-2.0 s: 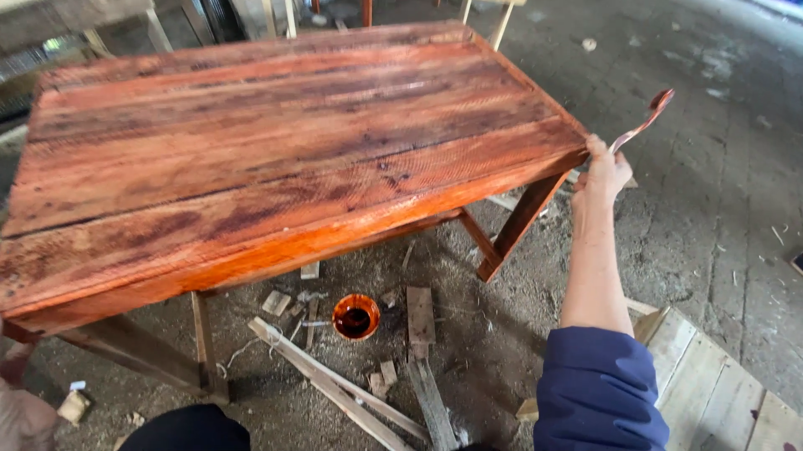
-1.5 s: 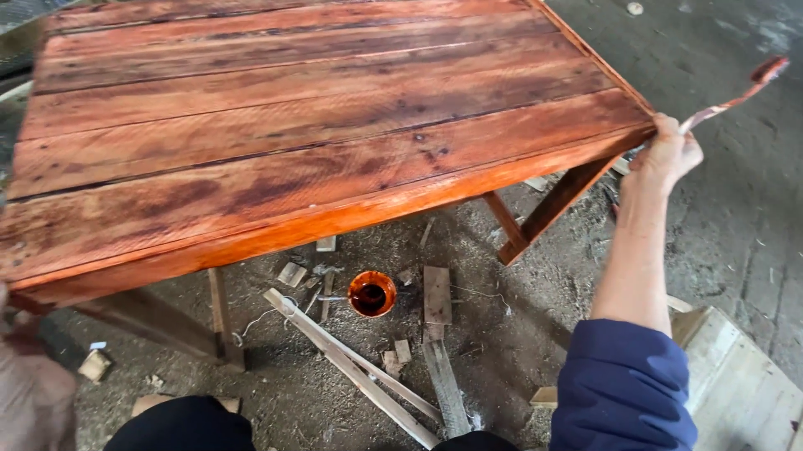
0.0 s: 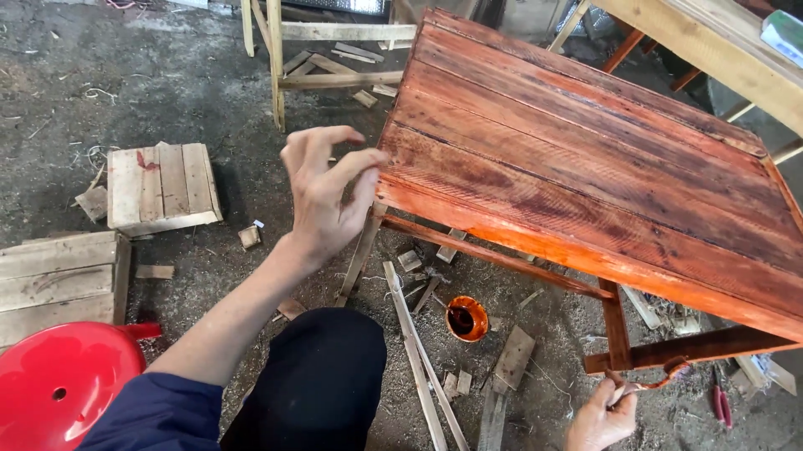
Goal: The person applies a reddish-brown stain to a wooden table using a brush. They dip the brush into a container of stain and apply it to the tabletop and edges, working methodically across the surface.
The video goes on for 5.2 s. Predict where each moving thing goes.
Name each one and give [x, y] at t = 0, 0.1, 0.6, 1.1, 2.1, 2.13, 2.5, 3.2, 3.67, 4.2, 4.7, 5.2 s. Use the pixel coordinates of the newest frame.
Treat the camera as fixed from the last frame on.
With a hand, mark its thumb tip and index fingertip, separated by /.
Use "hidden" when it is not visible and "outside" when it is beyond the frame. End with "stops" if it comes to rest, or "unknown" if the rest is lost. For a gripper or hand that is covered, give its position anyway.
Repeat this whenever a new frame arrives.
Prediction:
red-stained wooden table: [583, 169] [586, 167] [582, 167] [578, 165] [552, 200] stops
small bent-handled brush: [647, 385] [645, 381] [621, 376] [593, 375] [483, 343] [481, 346] [484, 348] [485, 352] [482, 352] [481, 347] [492, 343] [483, 348]
metal spoon: [445, 307] [445, 307] [445, 307] [445, 307] [445, 307] [445, 307] [445, 307] [454, 305] stops
left hand: [368, 171]/[377, 169] [378, 176]/[380, 177] [374, 188]/[380, 172] [347, 179]/[361, 159] [380, 288]/[380, 285] [388, 308]/[392, 308] [440, 292]/[423, 303] [435, 296]/[430, 307] stops
right hand: [613, 379]/[609, 374] [608, 377]/[604, 378] [583, 377]/[583, 372] [562, 382]/[563, 373] [480, 367]/[483, 361] [479, 367]/[483, 361] [484, 374]/[486, 368] [483, 375]/[484, 371] [482, 371]/[484, 367] [492, 364]/[483, 359] [497, 364]/[492, 357] [483, 368]/[480, 363]

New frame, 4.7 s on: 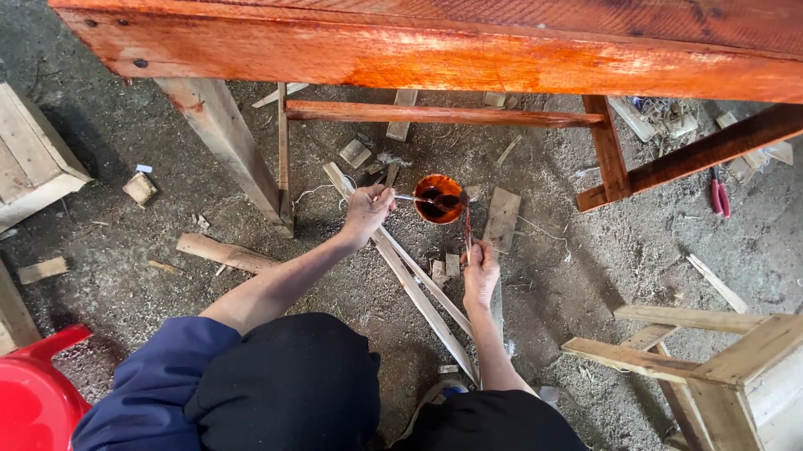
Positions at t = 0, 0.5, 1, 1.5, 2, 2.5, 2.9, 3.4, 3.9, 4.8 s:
red-stained wooden table: [452, 19] [452, 19] [452, 19] [452, 19] [452, 19] [452, 19] outside outside outside outside
small bent-handled brush: [468, 225] [460, 233] [458, 232] [475, 233] [566, 247] [572, 221] outside outside [692, 11] outside
left hand: [393, 191]/[395, 209] [388, 194]/[391, 211] [388, 193]/[390, 211] [397, 208]/[388, 209] [211, 188]/[216, 183] [106, 107]/[127, 97] [205, 139]/[122, 20] [233, 144]/[159, 62] [227, 151]/[188, 97] [235, 139]/[156, 58]
right hand: [477, 245]/[470, 240] [463, 253]/[460, 250] [461, 256]/[461, 254] [469, 260]/[470, 256] [540, 258]/[540, 256] [554, 246]/[554, 241] outside outside [787, 44]/[789, 36] outside

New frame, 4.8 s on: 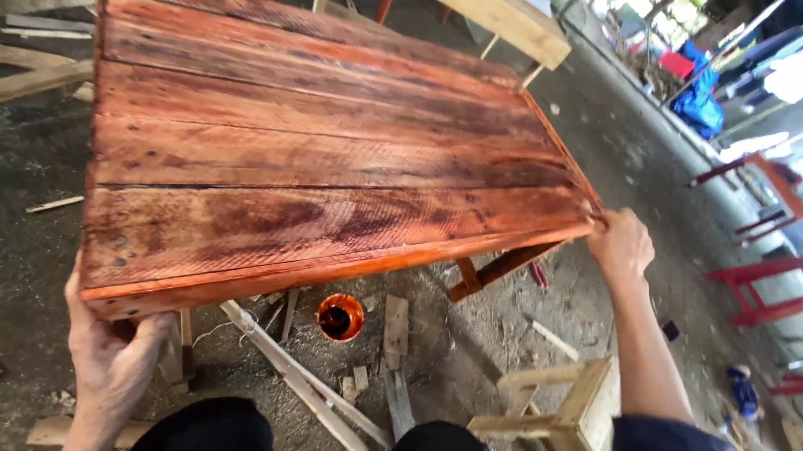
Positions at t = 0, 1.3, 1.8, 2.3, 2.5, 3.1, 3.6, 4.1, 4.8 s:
red-stained wooden table: [333, 140] [338, 143] [344, 151] [349, 141] [350, 139] [351, 138] [356, 143] [362, 143] [351, 146]
small bent-handled brush: [588, 210] [592, 221] [436, 272] [465, 261] [432, 264] [425, 262] [419, 261] [448, 257] [479, 254]
left hand: [167, 309]/[93, 251] [160, 311]/[96, 264] [168, 309]/[102, 244] [165, 302]/[106, 247] [160, 299]/[108, 270] [150, 296]/[98, 251] [146, 293]/[80, 226] [147, 295]/[77, 225] [115, 291]/[54, 236]
right hand: [592, 230]/[584, 221] [601, 239]/[595, 232] [482, 316]/[473, 291] [451, 278]/[449, 276] [429, 279]/[434, 272] [449, 266]/[457, 262] [432, 278]/[431, 264] [432, 271]/[442, 253] [510, 261]/[495, 258]

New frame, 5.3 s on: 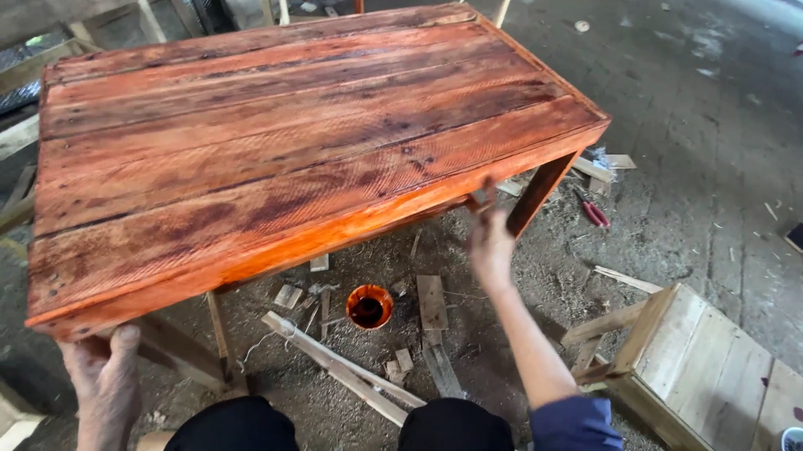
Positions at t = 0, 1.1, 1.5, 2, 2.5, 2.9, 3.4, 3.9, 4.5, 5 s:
red-stained wooden table: [304, 144] [344, 128] [339, 127] stops
small bent-handled brush: [488, 200] [336, 257] [334, 254] [355, 244] [342, 246] [287, 265] [344, 258] [316, 303] [358, 249] [377, 239]
left hand: [131, 324]/[74, 290] [171, 316]/[106, 286] [168, 322]/[92, 282] [167, 318]/[89, 279] [167, 319]/[86, 276] stops
right hand: [473, 226]/[471, 217] [328, 282]/[332, 279] [339, 281]/[338, 274] [375, 255]/[365, 254] [364, 257]/[356, 257] [330, 271]/[320, 275] [373, 259]/[367, 263] [330, 296]/[329, 297] [339, 268]/[336, 263] [374, 251]/[374, 246]

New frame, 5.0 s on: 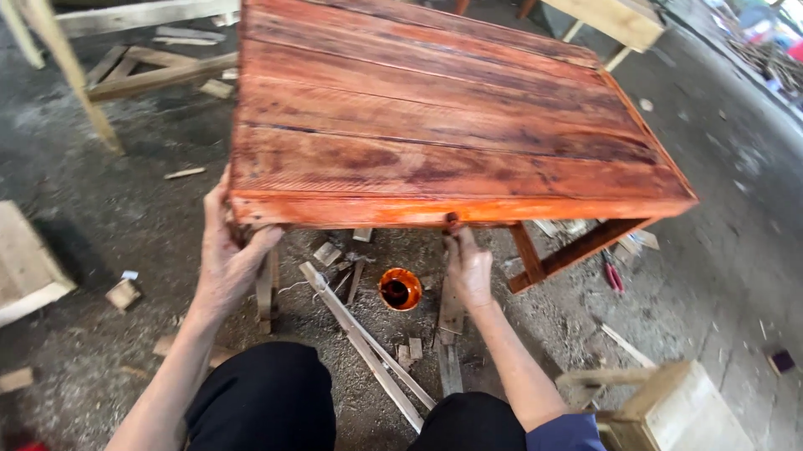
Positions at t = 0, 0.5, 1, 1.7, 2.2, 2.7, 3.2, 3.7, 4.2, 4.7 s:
red-stained wooden table: [439, 113] [415, 112] [410, 118] [409, 152] stops
small bent-handled brush: [453, 229] [536, 225] [533, 223] [428, 310] [428, 319] [429, 320] [423, 314] [424, 312] [421, 318] [418, 315]
left hand: [273, 230]/[225, 168] [246, 225]/[216, 188] [239, 219]/[202, 164] [231, 244]/[198, 209] [363, 285]/[342, 310] [367, 288]/[355, 293] [356, 289]/[356, 302] [357, 284]/[358, 299] stops
right hand: [446, 238]/[448, 234] [521, 244]/[514, 238] [521, 249]/[522, 235] [438, 318]/[444, 316] [439, 338]/[442, 341] [439, 336]/[441, 338] [432, 332]/[428, 337] [433, 329]/[421, 336] [425, 333]/[422, 336] [424, 339]/[423, 339]

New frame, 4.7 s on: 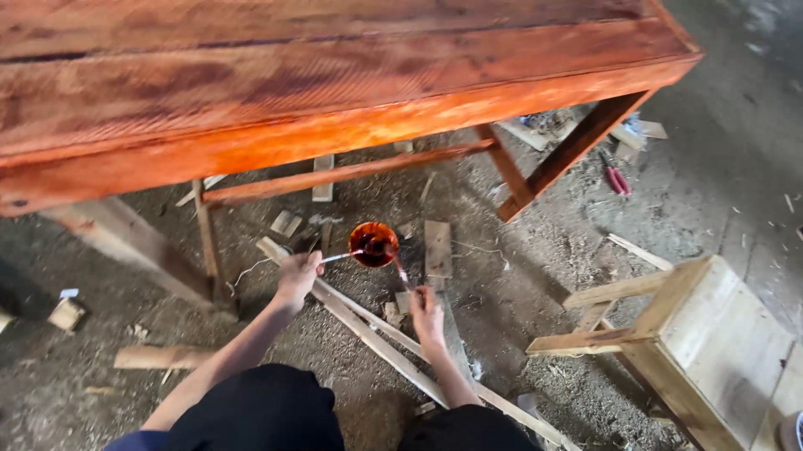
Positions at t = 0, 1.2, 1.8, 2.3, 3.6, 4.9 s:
small bent-handled brush: [401, 272] [628, 110] [629, 110] [588, 110] [639, 115] [653, 96]
left hand: [319, 253]/[323, 268] [302, 257]/[286, 253] [164, 288]/[136, 275] [166, 285]/[141, 280] [165, 290]/[140, 287] [176, 293]/[154, 290]
right hand: [412, 296]/[412, 295] [590, 136]/[581, 128] [582, 149]/[584, 131] [563, 154]/[564, 138] [605, 141]/[595, 140] [607, 126]/[598, 116]

